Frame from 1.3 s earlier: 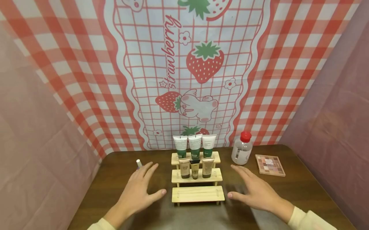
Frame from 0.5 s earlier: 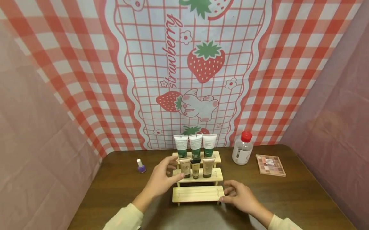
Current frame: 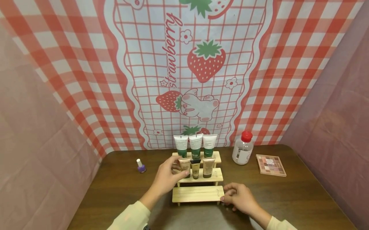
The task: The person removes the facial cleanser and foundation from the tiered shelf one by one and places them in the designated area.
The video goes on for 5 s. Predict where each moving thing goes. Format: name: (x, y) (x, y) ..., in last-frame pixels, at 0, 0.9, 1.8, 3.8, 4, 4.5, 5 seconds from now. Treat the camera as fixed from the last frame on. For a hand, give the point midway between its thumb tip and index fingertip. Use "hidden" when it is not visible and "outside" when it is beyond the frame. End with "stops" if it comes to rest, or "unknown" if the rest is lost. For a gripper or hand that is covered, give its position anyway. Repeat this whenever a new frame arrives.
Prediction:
beige BB cream tube with black cap: (185, 167) (172, 168) (157, 195) stops
slim gold and black foundation tube: (195, 169) (195, 169) (195, 169) (196, 168) (196, 168) (195, 168) (177, 165)
left hand: (186, 164) (171, 165) (158, 191) (196, 171) (196, 171) (195, 172) (178, 168)

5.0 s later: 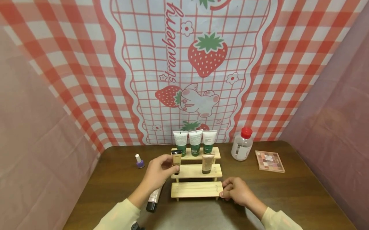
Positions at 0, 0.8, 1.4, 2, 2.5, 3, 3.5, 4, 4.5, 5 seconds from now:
slim gold and black foundation tube: (176, 162) (143, 184) (143, 195) stops
rose-beige foundation tube with black cap: (208, 164) (208, 164) (208, 164) (208, 164) (208, 164) (208, 164) (208, 164) (209, 165) (207, 166) (176, 167)
left hand: (178, 165) (143, 185) (142, 194) (142, 195) (150, 180) (186, 167) (206, 165) (207, 166) (205, 166) (174, 167)

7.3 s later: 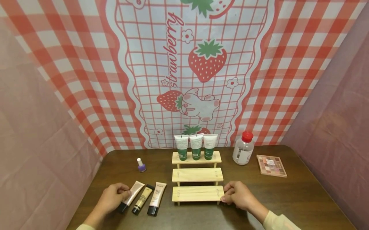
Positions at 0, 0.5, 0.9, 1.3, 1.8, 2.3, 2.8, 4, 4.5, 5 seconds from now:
white and green facial cleanser tube: (182, 147) (182, 147) (182, 147) (182, 147) (182, 147) (181, 148) (163, 176) hidden hidden hidden
left hand: (131, 190) (144, 170) (172, 150) (181, 148) (183, 149) (181, 150) (163, 178) unknown

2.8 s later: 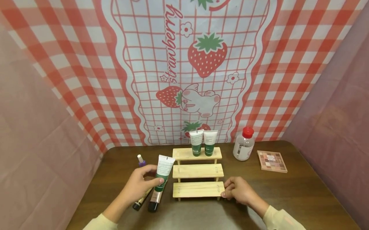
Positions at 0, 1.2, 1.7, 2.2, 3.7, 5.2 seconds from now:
white and green facial cleanser tube: (163, 172) hidden hidden hidden (149, 224) (149, 224)
white and green facial cleanser tube: (197, 142) (197, 142) (197, 142) (197, 142) (196, 142) (147, 182)

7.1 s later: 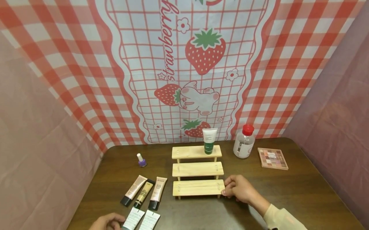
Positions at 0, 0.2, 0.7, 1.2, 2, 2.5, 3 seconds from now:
white and green facial cleanser tube: (209, 141) (209, 141) (209, 141) (209, 141) (209, 141) (210, 142) (192, 145)
left hand: (123, 226) (130, 215) (170, 168) (199, 144) (207, 142) (208, 143) (191, 147)

